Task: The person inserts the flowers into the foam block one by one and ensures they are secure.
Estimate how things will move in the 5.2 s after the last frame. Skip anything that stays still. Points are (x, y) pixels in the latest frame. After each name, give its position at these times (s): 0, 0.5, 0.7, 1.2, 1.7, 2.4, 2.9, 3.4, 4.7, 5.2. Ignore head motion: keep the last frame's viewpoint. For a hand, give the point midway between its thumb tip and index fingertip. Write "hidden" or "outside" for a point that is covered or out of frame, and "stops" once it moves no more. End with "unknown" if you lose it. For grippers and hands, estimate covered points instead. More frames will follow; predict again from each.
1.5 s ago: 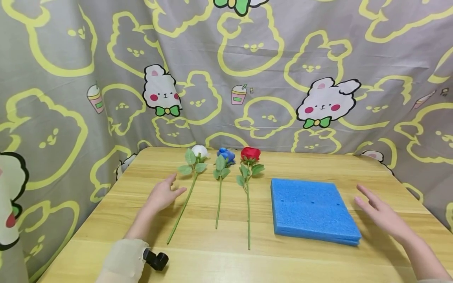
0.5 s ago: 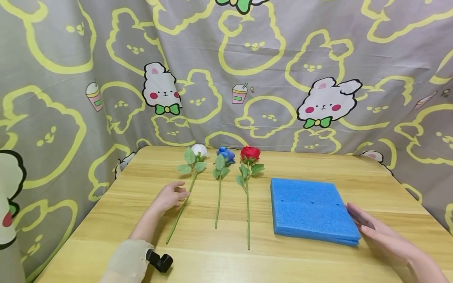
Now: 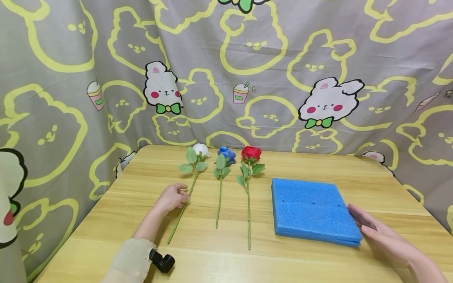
white artificial rose: (195, 178) (198, 178) (201, 179) (200, 176) (206, 167) (217, 170) (224, 157) (226, 147) (281, 131) (300, 125)
left hand: (188, 194) (189, 198) (190, 199) (194, 197) (203, 192) (214, 191) (221, 184) (227, 178) (277, 171) (298, 166)

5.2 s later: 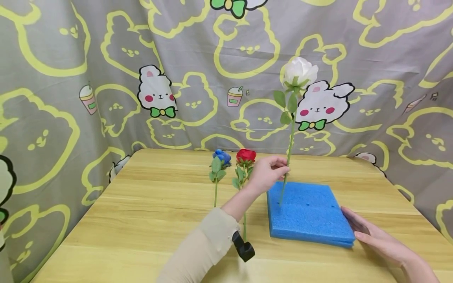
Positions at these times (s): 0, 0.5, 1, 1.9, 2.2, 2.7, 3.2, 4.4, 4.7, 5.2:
white artificial rose: (293, 127) (316, 127) (327, 126) (360, 135) (361, 141) (358, 143) (359, 142) (357, 151) (357, 154) (353, 157)
left hand: (291, 168) (309, 169) (323, 166) (352, 177) (352, 180) (350, 181) (350, 181) (349, 187) (348, 190) (347, 190)

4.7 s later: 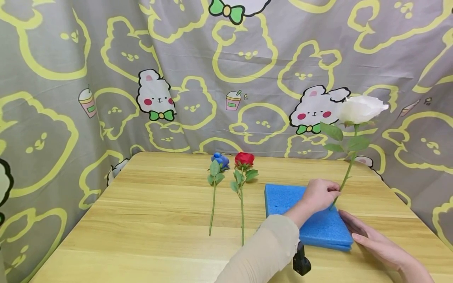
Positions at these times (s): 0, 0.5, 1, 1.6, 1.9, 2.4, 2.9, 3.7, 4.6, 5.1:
white artificial rose: (353, 157) (350, 160) (347, 158) stops
left hand: (345, 192) (344, 193) (341, 193) (319, 186) (303, 179) (266, 170) (227, 172) (211, 191) (215, 198) (217, 200)

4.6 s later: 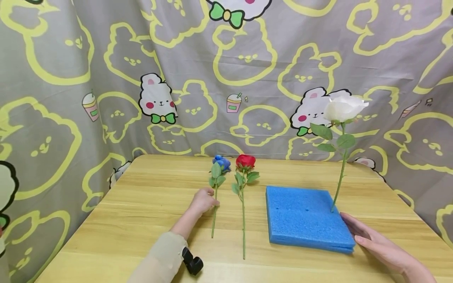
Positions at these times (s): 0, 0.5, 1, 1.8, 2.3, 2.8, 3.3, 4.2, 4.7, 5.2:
blue artificial rose: (216, 186) (220, 186) (218, 181) (222, 178) (229, 167) (237, 160) (259, 152) (308, 150) (321, 154) (324, 161)
left hand: (216, 200) (218, 202) (218, 199) (221, 195) (230, 188) (239, 183) (261, 178) (306, 177) (318, 180) (322, 185)

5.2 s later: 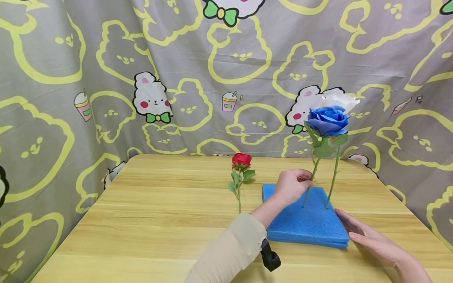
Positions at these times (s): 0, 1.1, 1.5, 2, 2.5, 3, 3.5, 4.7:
blue artificial rose: (319, 158) (318, 162) (316, 166) (314, 170) stops
left hand: (316, 182) (314, 188) (313, 190) (311, 194) (310, 194) (310, 194) (302, 185) (247, 178)

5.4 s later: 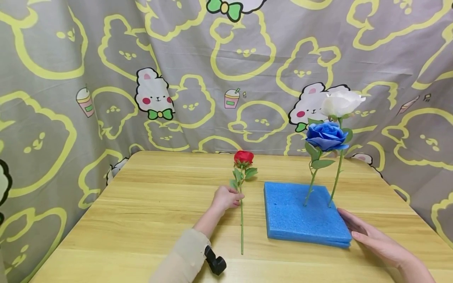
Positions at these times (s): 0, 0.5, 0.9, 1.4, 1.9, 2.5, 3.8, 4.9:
red artificial rose: (241, 186) (242, 186) (244, 185) (246, 185) (249, 185) (249, 173) (261, 137) (278, 133)
left hand: (242, 197) (244, 202) (239, 201) (245, 202) (247, 203) (249, 196) (263, 165) (281, 162)

